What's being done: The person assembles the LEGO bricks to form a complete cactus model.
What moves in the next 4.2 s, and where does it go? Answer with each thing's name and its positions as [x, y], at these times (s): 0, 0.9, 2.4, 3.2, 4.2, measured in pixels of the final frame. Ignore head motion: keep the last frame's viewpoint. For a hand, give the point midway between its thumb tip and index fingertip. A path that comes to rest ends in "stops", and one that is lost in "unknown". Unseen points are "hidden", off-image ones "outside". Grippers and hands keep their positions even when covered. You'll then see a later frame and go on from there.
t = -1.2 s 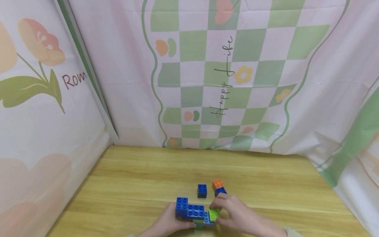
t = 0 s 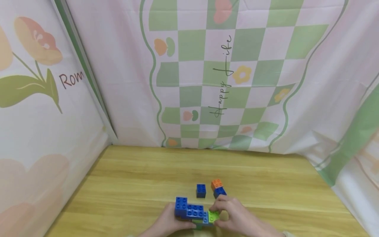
right hand: [218, 218] [217, 219] [223, 211] [230, 198] [228, 196]

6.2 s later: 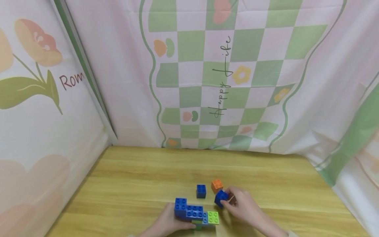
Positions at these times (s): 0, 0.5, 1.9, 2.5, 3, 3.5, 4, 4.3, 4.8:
blue square LEGO brick: [221, 199] [222, 201] [221, 211] stops
right hand: [230, 199] [230, 202] [228, 212] [227, 212] [226, 215] [224, 215] stops

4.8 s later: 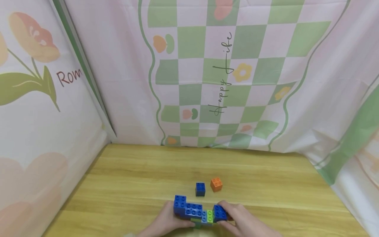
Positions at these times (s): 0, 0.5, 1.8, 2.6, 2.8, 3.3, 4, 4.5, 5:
right hand: [223, 217] [222, 217] [229, 195] [228, 183] [227, 182] [225, 184] [225, 183] stops

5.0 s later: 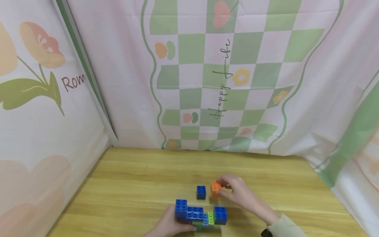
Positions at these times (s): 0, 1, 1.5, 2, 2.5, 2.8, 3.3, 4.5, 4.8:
orange LEGO brick: [216, 190] [208, 194] [204, 200] [201, 205] [199, 208] stops
right hand: [224, 188] [215, 193] [212, 199] [209, 204] [206, 207] [205, 207] [205, 207] [206, 211] [207, 211]

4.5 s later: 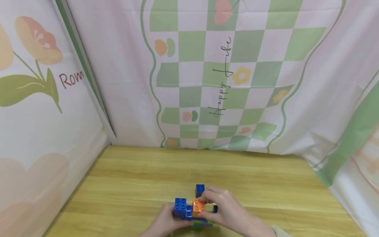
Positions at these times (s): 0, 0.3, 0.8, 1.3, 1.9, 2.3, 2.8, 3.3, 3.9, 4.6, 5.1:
right hand: [206, 210] [206, 210] [206, 211] [205, 209] [209, 196] [214, 186] [214, 187] [211, 189] stops

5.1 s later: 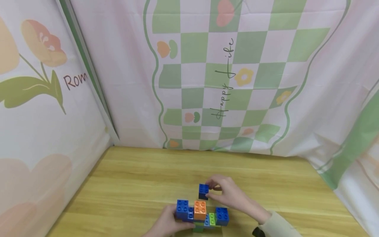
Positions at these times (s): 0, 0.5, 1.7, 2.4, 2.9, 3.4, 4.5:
blue square LEGO brick: [204, 192] [204, 192] [204, 193] [202, 200] stops
right hand: [213, 191] [213, 192] [214, 191] [211, 199] [209, 200] [210, 203] [211, 206]

